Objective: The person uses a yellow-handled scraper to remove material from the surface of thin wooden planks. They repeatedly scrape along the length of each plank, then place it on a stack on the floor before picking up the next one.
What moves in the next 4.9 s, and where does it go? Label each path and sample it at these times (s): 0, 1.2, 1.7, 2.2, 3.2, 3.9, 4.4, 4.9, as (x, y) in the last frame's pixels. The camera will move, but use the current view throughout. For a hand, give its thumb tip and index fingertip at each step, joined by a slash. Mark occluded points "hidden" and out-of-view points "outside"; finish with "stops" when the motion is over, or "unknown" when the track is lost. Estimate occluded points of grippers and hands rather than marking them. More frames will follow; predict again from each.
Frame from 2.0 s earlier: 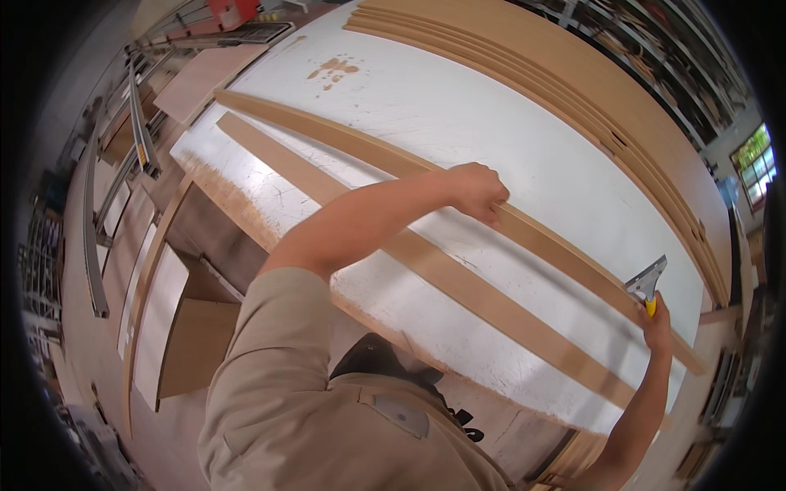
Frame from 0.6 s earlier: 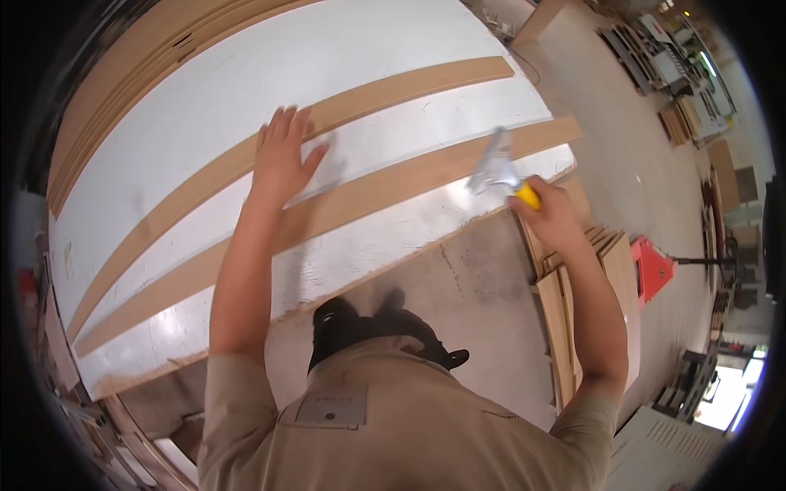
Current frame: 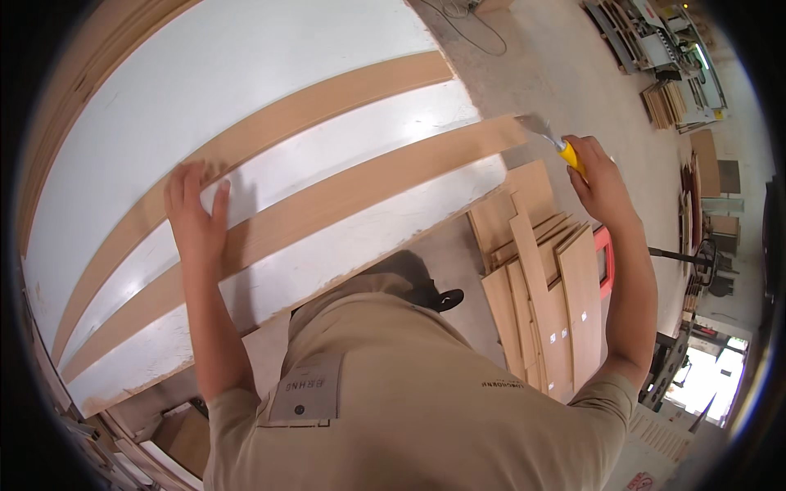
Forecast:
yellow-handled scraper: (555, 141) (523, 126) (489, 132) (388, 157) (190, 243) (118, 313) (90, 335) (73, 347)
thin wooden plank: (211, 160) (179, 99) stops
thin wooden plank: (280, 225) (336, 206) (331, 204) (320, 214) (176, 249) (148, 270) (116, 295) (98, 301)
left hand: (226, 185)/(208, 162) (317, 175)/(311, 176) (322, 168)/(315, 170) (325, 224)/(305, 195) (292, 219)/(247, 213) (208, 274)/(185, 255) (139, 319)/(124, 302) (121, 345)/(108, 328)
right hand: (566, 165)/(565, 139) (556, 117)/(534, 111) (528, 120)/(499, 114) (435, 135)/(398, 135) (198, 225)/(187, 220) (115, 304)/(112, 293) (85, 331)/(84, 320) (69, 346)/(68, 336)

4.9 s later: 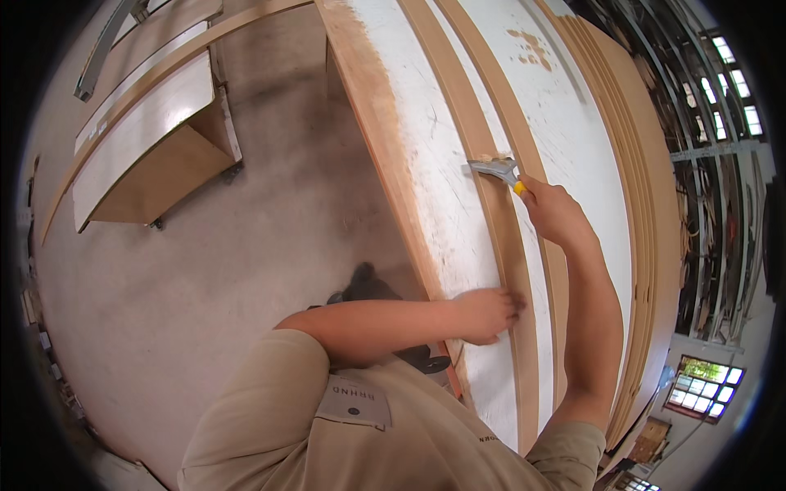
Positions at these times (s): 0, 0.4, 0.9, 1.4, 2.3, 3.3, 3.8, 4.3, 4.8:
yellow-handled scraper: (506, 173) (472, 98) (438, 30) (423, 2) outside (433, 54) (417, 73) (376, 170) (358, 399)
thin wooden plank: (507, 245) (492, 225) (485, 194) (482, 175) (488, 209) (447, 127) (496, 206) stops
left hand: (494, 340)/(512, 318) (486, 215)/(502, 179) (458, 139)/(478, 115) (439, 83)/(456, 57) (441, 82)/(456, 68) outside outside (375, 135)/(372, 135) (388, 246)/(387, 221)
right hand: (527, 194)/(523, 181) (495, 113)/(493, 106) (455, 37)/(457, 37) (438, 2)/(442, 6) outside (424, 64)/(443, 49) (409, 88)/(433, 73) (369, 212)/(397, 186) (337, 419)/(361, 417)

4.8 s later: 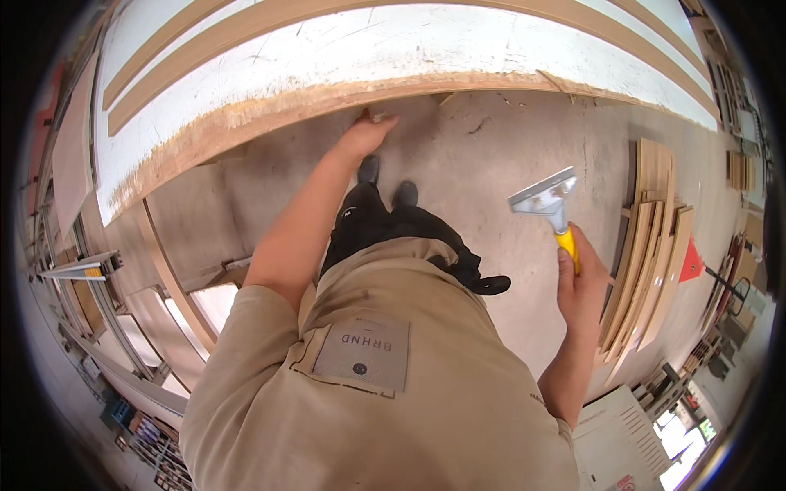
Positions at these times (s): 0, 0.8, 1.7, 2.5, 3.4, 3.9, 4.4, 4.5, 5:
yellow-handled scraper: (555, 215) (557, 156) (678, 246) (659, 341) (650, 300) (651, 303) (665, 271) (676, 254) (669, 163)
thin wooden plank: (368, 2) (385, 4) (668, 243) (678, 301) (656, 269) (657, 268) (682, 234) (682, 234) hidden
left hand: (400, 118)/(374, 112) (387, 38)/outside (546, 303)/(552, 257) (691, 274)/(698, 276) (662, 240)/(667, 242) (661, 241)/(665, 242) (664, 269)/(659, 264) (677, 256)/(671, 251) (674, 160)/(670, 158)
right hand: (566, 248)/(574, 222) (543, 142)/(549, 137) (679, 238)/(675, 226) (666, 331)/(662, 333) (651, 293)/(650, 295) (652, 296)/(651, 299) (662, 271)/(663, 272) (673, 257)/(674, 253) (696, 168)/(692, 155)

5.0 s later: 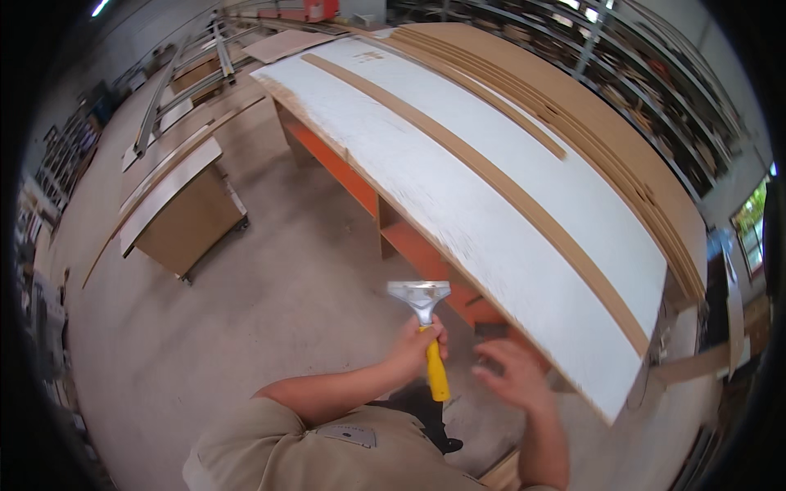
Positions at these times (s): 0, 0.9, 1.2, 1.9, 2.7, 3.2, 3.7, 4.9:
yellow-handled scraper: (426, 322) (391, 175) (377, 151) (375, 200) (474, 262) (552, 324) (612, 438) (638, 441)
thin wooden plank: (479, 91) (440, 74) (427, 115) (381, 176) (459, 245) (544, 291) (571, 338) (567, 372)
left hand: (437, 325)/(436, 324) (399, 173)/(397, 178) (386, 141)/(381, 147) (393, 190)/(384, 194) (487, 271)/(479, 266) (560, 338)/(560, 342) (566, 369)/(579, 360) (588, 360)/(588, 352)
right hand: (476, 369)/(480, 347) (510, 136)/(510, 128) (521, 261)/(527, 241) (534, 377)/(553, 355) (583, 401)/(599, 376) (529, 368)/(545, 352) (607, 461)/(617, 452) (649, 451)/(651, 437)

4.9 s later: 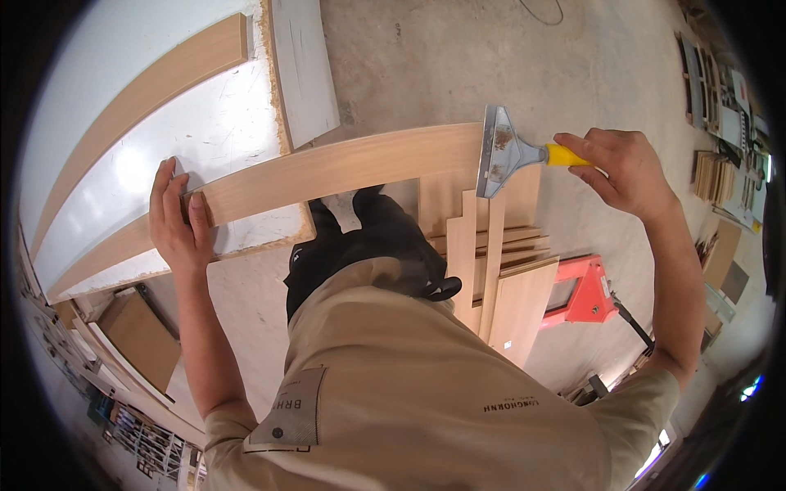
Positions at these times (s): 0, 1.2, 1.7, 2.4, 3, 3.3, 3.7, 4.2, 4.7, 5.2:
yellow-handled scraper: (528, 153) (533, 141) (480, 146) (281, 175) (366, 146) (311, 165) (189, 191) (128, 220) (85, 253) (68, 269)
thin wooden plank: (215, 203) (219, 207) (220, 204) (146, 241) (193, 190) (201, 185) (189, 167) (136, 198) (130, 184) (93, 228)
left hand: (190, 191)/(183, 176) (190, 195)/(187, 180) (194, 192)/(191, 176) (171, 240)/(169, 185) (406, 249)/(419, 215) (410, 220)/(414, 179) (425, 212)/(428, 176) (215, 196)/(188, 168) (239, 226)/(210, 160) (103, 231)/(90, 218)
right hand: (581, 169)/(563, 137) (589, 151)/(564, 116) (546, 152)/(514, 117) (350, 166)/(300, 141) (427, 161)/(388, 118) (372, 175)/(331, 138) (213, 193)/(200, 162) (131, 223)/(125, 197) (86, 251)/(84, 231) (67, 266)/(67, 251)

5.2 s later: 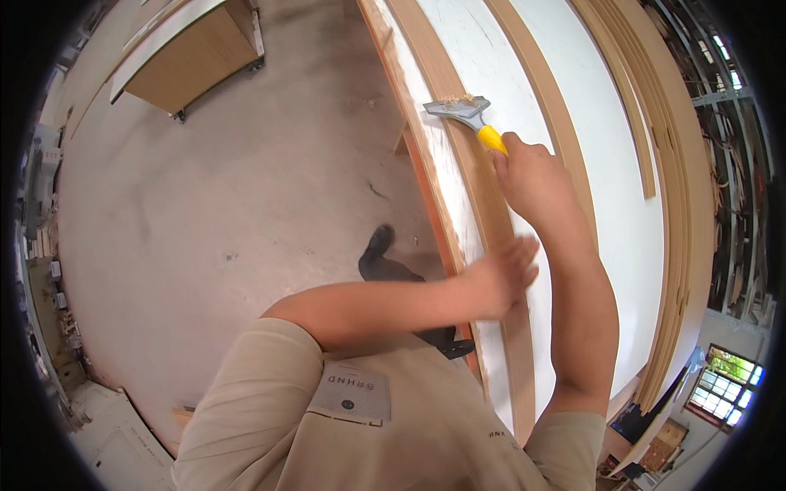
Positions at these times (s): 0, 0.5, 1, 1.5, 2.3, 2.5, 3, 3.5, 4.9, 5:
yellow-handled scraper: (474, 120) (414, 3) outside outside outside outside outside outside outside outside
thin wooden plank: (479, 178) (461, 112) (451, 72) (431, 39) (439, 66) (430, 48) (425, 67) stops
left hand: (521, 306)/(532, 264) (467, 93)/(464, 68) (416, 40)/(430, 16) outside outside outside outside outside outside outside
right hand: (499, 155)/(511, 158) (433, 15)/(450, 23) outside outside outside outside outside outside (316, 5)/outside outside

